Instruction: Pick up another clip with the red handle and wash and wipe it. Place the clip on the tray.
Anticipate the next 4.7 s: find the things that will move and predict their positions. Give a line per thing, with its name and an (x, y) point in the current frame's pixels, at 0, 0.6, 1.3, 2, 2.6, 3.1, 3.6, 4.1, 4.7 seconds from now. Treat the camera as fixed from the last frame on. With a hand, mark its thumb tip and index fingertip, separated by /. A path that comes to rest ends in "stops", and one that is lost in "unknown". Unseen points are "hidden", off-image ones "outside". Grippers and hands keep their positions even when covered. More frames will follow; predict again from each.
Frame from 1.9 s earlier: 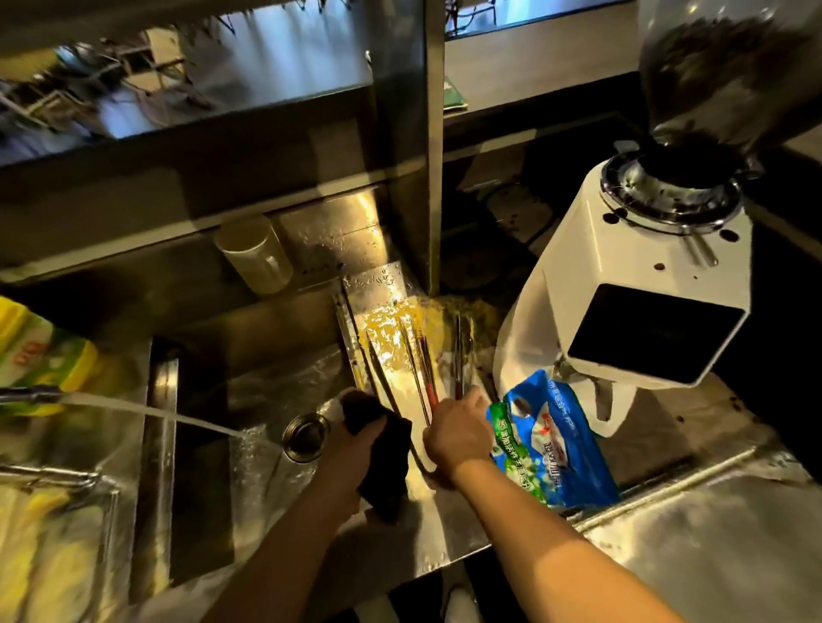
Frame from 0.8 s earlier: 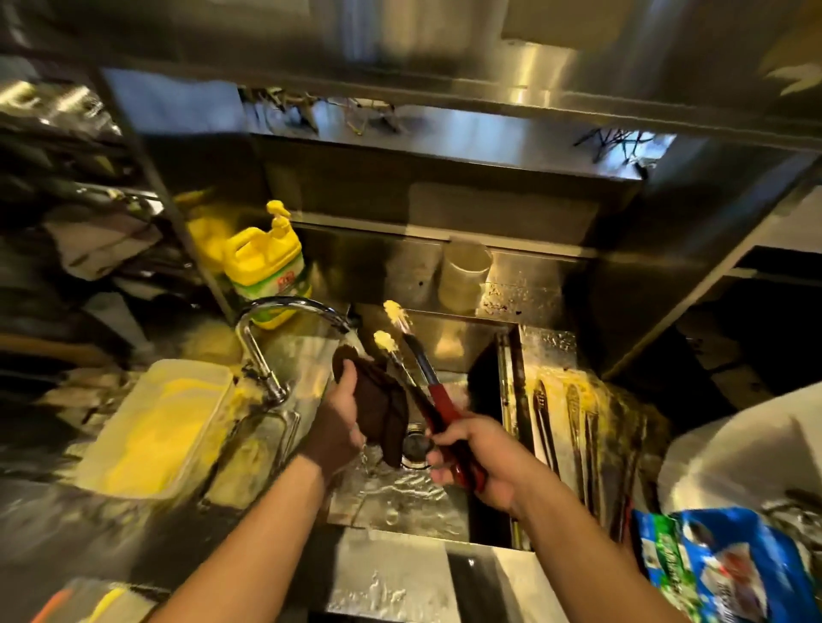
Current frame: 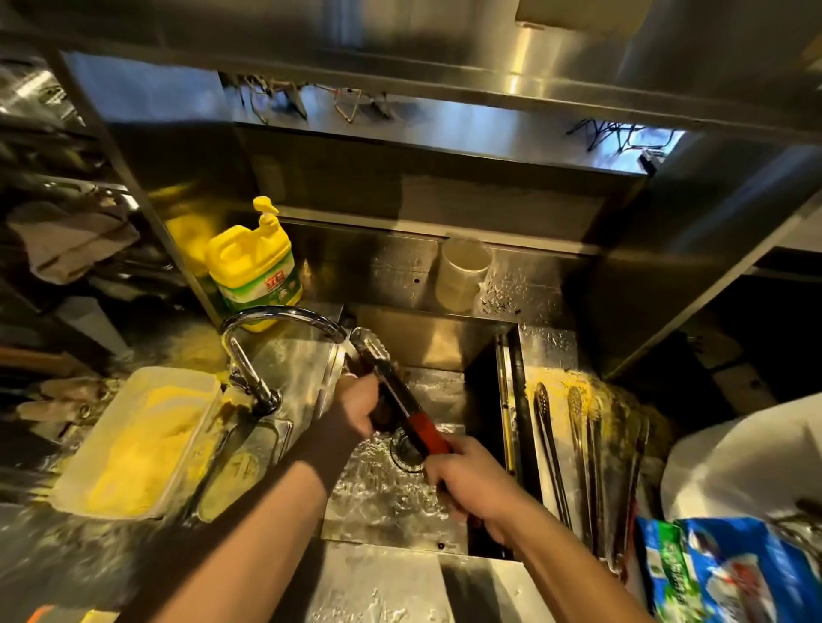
dark brown cloth: (383, 406) (366, 394) (376, 401) (377, 410) (388, 415) (386, 437) (434, 412) (752, 578) outside
red-handled tongs: (411, 414) (465, 416) (424, 423) (406, 412) (413, 403) (490, 375) (517, 387) outside hidden
left hand: (390, 376)/(393, 383) (365, 373)/(365, 379) (358, 367)/(386, 372) (390, 382)/(393, 388) (388, 373)/(395, 375) (386, 402)/(383, 409) (451, 389)/(453, 388) (791, 572)/(801, 574) outside
right hand: (427, 479)/(416, 460) (484, 442)/(487, 477) (428, 443)/(429, 433) (405, 447)/(404, 452) (411, 432)/(413, 444) (504, 401)/(515, 349) (517, 430)/(541, 392) outside unknown

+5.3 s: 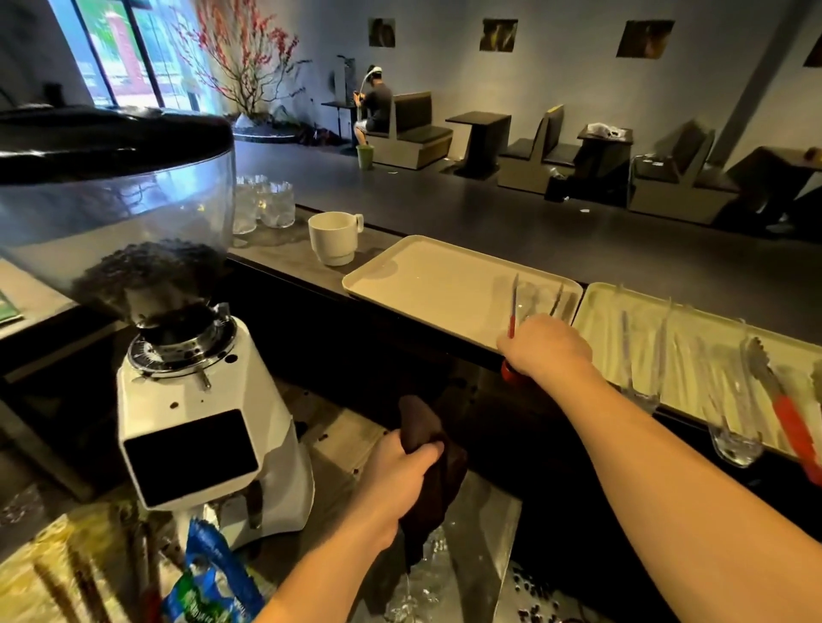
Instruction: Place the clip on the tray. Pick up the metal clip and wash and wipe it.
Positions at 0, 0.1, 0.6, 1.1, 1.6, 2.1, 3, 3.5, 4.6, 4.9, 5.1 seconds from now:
dark brown cloth: (430, 473) (427, 473) (359, 504) outside outside outside outside outside outside outside outside
steel tongs: hidden hidden hidden hidden (127, 573) (87, 560) outside outside outside outside outside
left hand: (440, 442)/(447, 433) (436, 443)/(443, 436) (365, 474)/(371, 467) outside outside outside outside outside outside outside outside
right hand: (506, 337)/(524, 345) (500, 329)/(528, 327) (423, 385)/(437, 387) (179, 584)/(178, 594) outside (83, 595)/(123, 579) outside outside outside outside outside

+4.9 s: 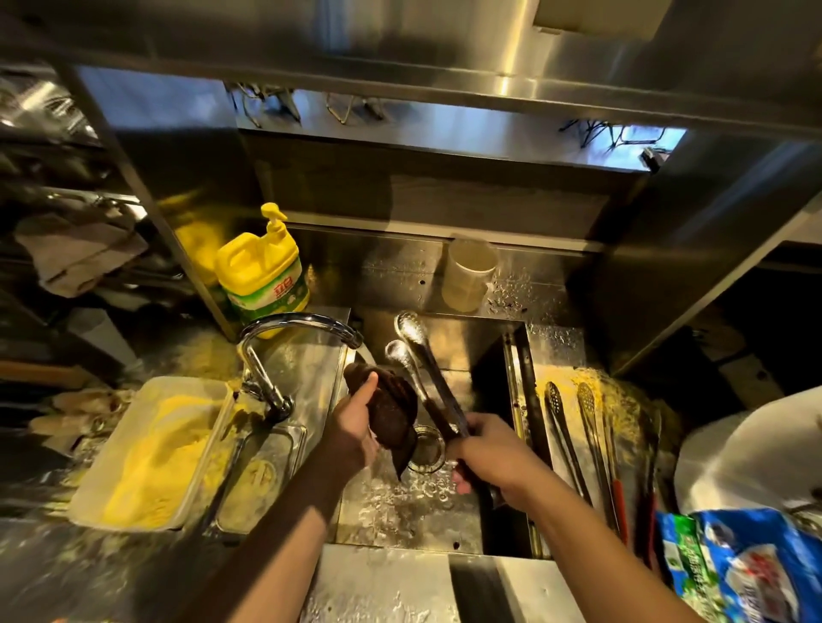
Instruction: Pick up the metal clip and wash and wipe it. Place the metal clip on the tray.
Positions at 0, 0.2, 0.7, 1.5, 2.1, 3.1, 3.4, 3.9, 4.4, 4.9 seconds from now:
dark brown cloth: (389, 411) (391, 417) (392, 408) (398, 445) (590, 448) outside outside outside outside (684, 559)
steel tongs: (434, 396) (417, 405) (421, 405) (493, 385) (779, 454) hidden hidden outside outside hidden
left hand: (379, 377)/(390, 382) (391, 381)/(400, 384) (393, 384)/(400, 380) (406, 413)/(406, 414) (622, 431)/(618, 427) outside outside outside outside (701, 537)/(707, 548)
right hand: (442, 457)/(438, 440) (424, 460)/(421, 455) (427, 452)/(427, 450) (521, 429)/(533, 369) (719, 508)/(710, 495) outside outside outside outside (797, 590)/(796, 596)

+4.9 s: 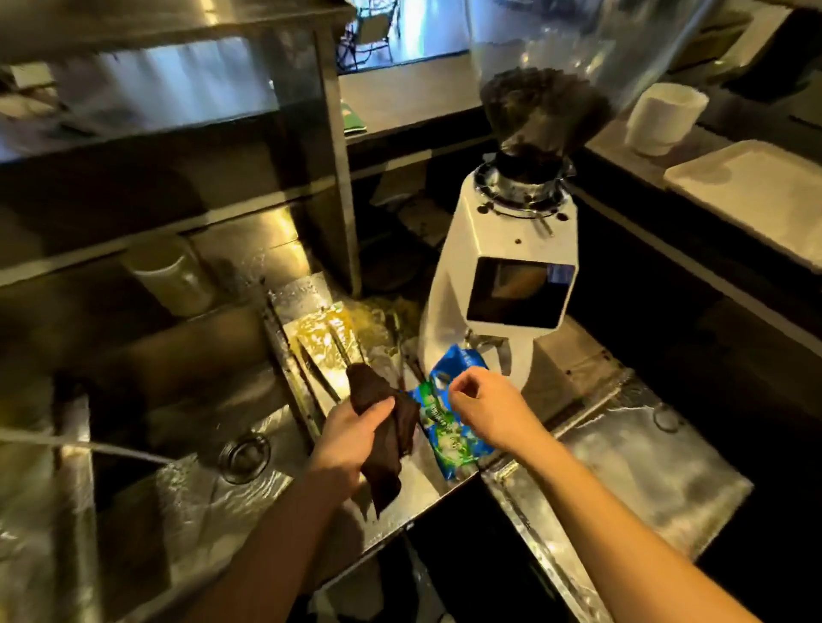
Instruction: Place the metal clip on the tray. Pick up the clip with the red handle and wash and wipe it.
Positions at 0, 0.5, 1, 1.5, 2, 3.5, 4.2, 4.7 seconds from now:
dark brown cloth: (383, 426) (333, 440) (330, 442) (322, 469) (305, 442) (89, 471) (104, 465) (97, 471)
red-handled tongs: (396, 360) (386, 385) (389, 387) (385, 387) (399, 365) (108, 463) (160, 423) (119, 443)
left hand: (390, 401)/(394, 407) (338, 405)/(335, 405) (337, 411)/(334, 412) (330, 434)/(324, 431) (310, 412)/(311, 409) (81, 432)/(93, 430) (71, 440)/(100, 448) (45, 438)/(92, 432)
right hand: (451, 398)/(454, 402) (378, 429)/(396, 418) (405, 429)/(408, 415) (400, 409)/(399, 400) (382, 388)/(408, 388) (91, 515)/(93, 505) (134, 462)/(140, 443) (121, 496)/(106, 469)

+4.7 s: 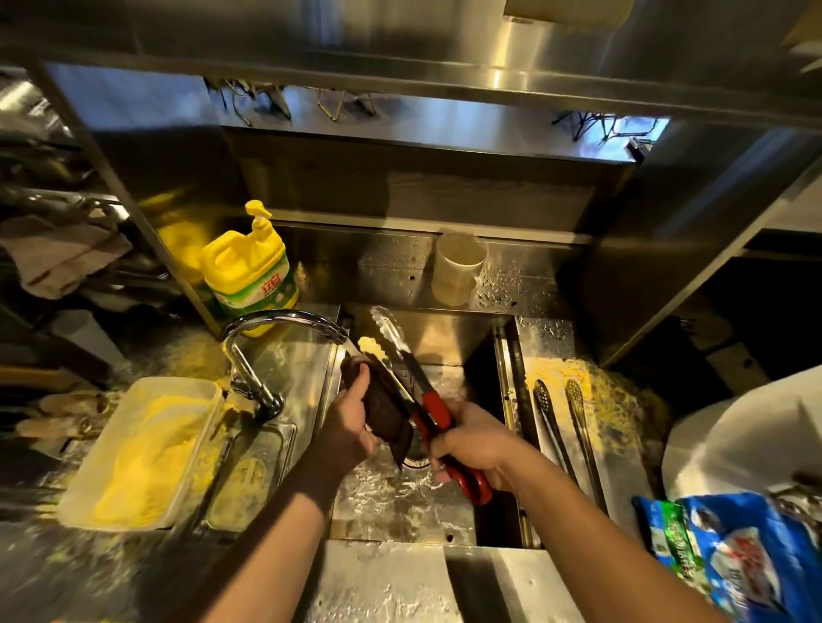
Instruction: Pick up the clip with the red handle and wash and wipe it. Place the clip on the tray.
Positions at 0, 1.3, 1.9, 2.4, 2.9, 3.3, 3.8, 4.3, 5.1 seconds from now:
dark brown cloth: (385, 411) (372, 403) (419, 431) (691, 505) outside outside outside outside (616, 520)
red-handled tongs: (425, 405) (456, 422) (510, 406) outside outside outside outside outside outside
left hand: (372, 367)/(389, 376) (379, 381)/(375, 385) (433, 400)/(429, 396) (730, 491)/(734, 491) outside outside outside outside (636, 503)/(618, 496)
right hand: (431, 458)/(418, 424) (470, 469)/(459, 450) (516, 457)/(539, 400) outside outside outside outside outside (681, 540)/(684, 546)

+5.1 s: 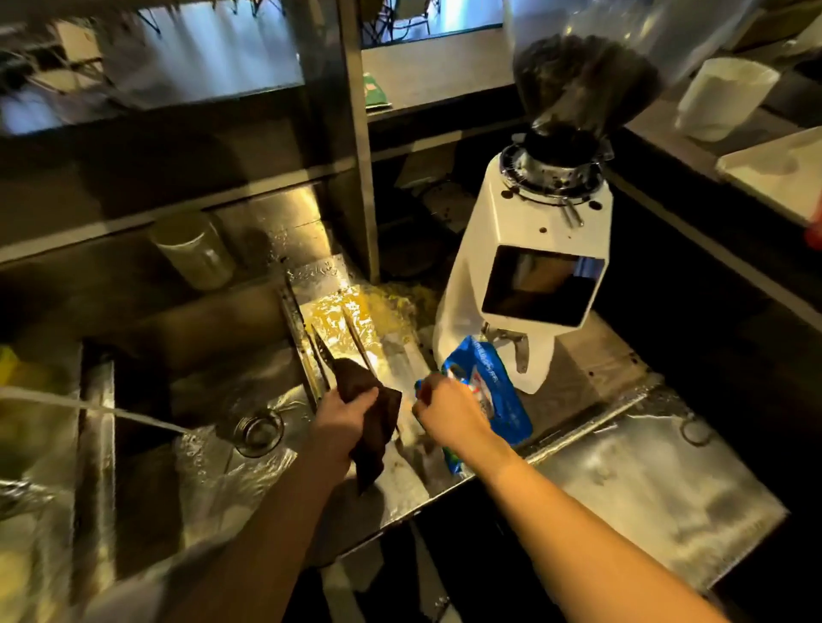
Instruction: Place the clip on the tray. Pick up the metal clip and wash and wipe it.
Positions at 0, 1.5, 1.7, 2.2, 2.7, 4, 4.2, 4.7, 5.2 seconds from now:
dark brown cloth: (370, 414) (83, 460) (76, 455) (132, 424) (97, 434) (109, 427) (111, 442) (118, 460) (196, 399)
perforated steel tongs: (344, 347) (130, 419) (106, 436) (131, 405) (170, 406) (132, 420) (134, 421) (214, 366) (278, 341)
left hand: (377, 392)/(372, 392) (41, 422)/(85, 426) (66, 419)/(86, 415) (123, 403)/(132, 395) (85, 410)/(87, 416) (91, 407)/(100, 399) (83, 412)/(90, 402) (116, 419)/(116, 422) (205, 367)/(204, 366)
right hand: (420, 403)/(426, 405) (83, 464)/(90, 489) (53, 489)/(68, 514) (82, 448)/(95, 474) (134, 435)/(171, 463) (77, 474)/(83, 472) (96, 478)/(95, 463) (211, 399)/(168, 338) (230, 409)/(228, 417)

